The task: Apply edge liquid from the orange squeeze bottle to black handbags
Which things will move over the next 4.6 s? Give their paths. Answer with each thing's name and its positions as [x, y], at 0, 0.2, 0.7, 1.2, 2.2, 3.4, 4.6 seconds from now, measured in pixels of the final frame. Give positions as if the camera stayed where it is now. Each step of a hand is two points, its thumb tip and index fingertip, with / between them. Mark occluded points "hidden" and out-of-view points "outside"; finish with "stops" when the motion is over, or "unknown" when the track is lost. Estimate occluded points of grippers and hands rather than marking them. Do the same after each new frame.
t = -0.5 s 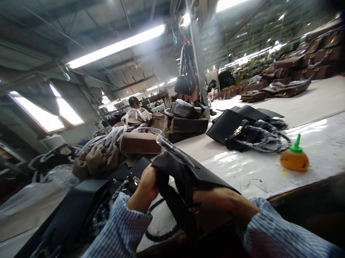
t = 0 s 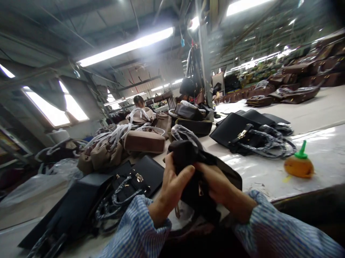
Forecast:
black handbag with beige side panels: [201, 181] [202, 171] [194, 180] [180, 182] [198, 203] [197, 200] [193, 222]
orange squeeze bottle with green nozzle: [299, 166] [299, 166] [299, 166] [299, 166] [299, 166] [296, 161] [279, 195]
right hand: [186, 162]/[184, 164] [188, 147]/[183, 153] [177, 141]/[169, 155] [185, 170]/[186, 153] [213, 198]/[205, 197] [294, 160]/[304, 159] [290, 190]/[281, 184]

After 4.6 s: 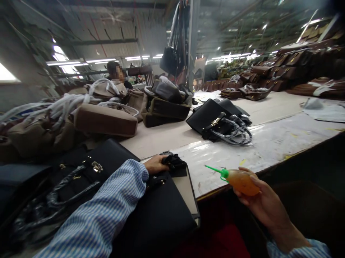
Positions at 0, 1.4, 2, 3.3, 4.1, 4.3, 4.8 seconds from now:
orange squeeze bottle with green nozzle: [240, 181] [207, 162] [205, 160] [205, 162] [209, 166] [211, 167] [214, 171]
right hand: [247, 175]/[239, 169] [206, 161]/[210, 154] [203, 158]/[207, 153] [202, 159]/[204, 153] [208, 164]/[209, 158] [209, 164]/[210, 158] [213, 170]/[213, 162]

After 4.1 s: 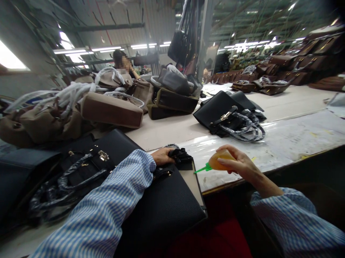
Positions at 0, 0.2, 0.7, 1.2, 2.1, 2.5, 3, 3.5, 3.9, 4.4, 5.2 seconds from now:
orange squeeze bottle with green nozzle: [220, 161] [221, 162] [223, 166] [224, 168] [233, 182] [232, 182] [236, 187] [238, 187] [235, 188] [238, 192] [237, 197]
left hand: [176, 164]/[179, 159] [175, 165]/[179, 160] [175, 165]/[178, 160] [175, 164]/[178, 159] [177, 164]/[182, 157] [177, 164]/[182, 157] [177, 164]/[183, 157] [177, 164]/[183, 157] [178, 164]/[183, 157] [177, 160]/[178, 155] [175, 156]/[173, 154]
right hand: [216, 159]/[217, 153] [217, 160]/[217, 153] [221, 165]/[221, 158] [223, 167]/[222, 159] [230, 178]/[226, 169] [233, 182]/[229, 173] [235, 185]/[230, 176] [238, 185]/[233, 175] [236, 187]/[232, 177] [239, 190]/[234, 179] [237, 193]/[232, 183]

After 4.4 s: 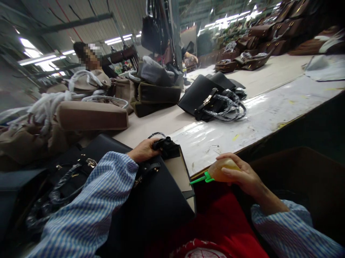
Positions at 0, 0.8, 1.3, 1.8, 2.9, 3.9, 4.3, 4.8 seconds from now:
black handbag with beige side panels: [155, 199] [154, 198] [148, 184] [150, 168] [154, 160] [156, 161] stops
orange squeeze bottle with green nozzle: [222, 171] [220, 175] [216, 164] [212, 158] [208, 165] [209, 169] [209, 174] [208, 172]
left hand: [163, 153]/[165, 149] [158, 151]/[157, 148] [149, 143]/[147, 142] [146, 151]/[153, 151] [159, 135]/[162, 130] [159, 136]/[163, 132] [158, 137]/[162, 134] [154, 141]/[159, 139]
right hand: [221, 169]/[218, 159] [218, 172]/[216, 164] [214, 163]/[214, 155] [209, 157]/[211, 147] [206, 162]/[208, 155] [206, 166]/[208, 159] [206, 170]/[208, 162] [206, 172]/[209, 164]

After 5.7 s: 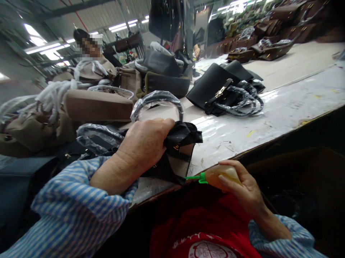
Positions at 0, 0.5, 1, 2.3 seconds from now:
black handbag with beige side panels: [166, 158] [166, 157] [164, 158] [147, 192]
left hand: [164, 138]/[168, 134] [164, 138]/[167, 134] [156, 144]/[162, 140] [128, 214]/[140, 202]

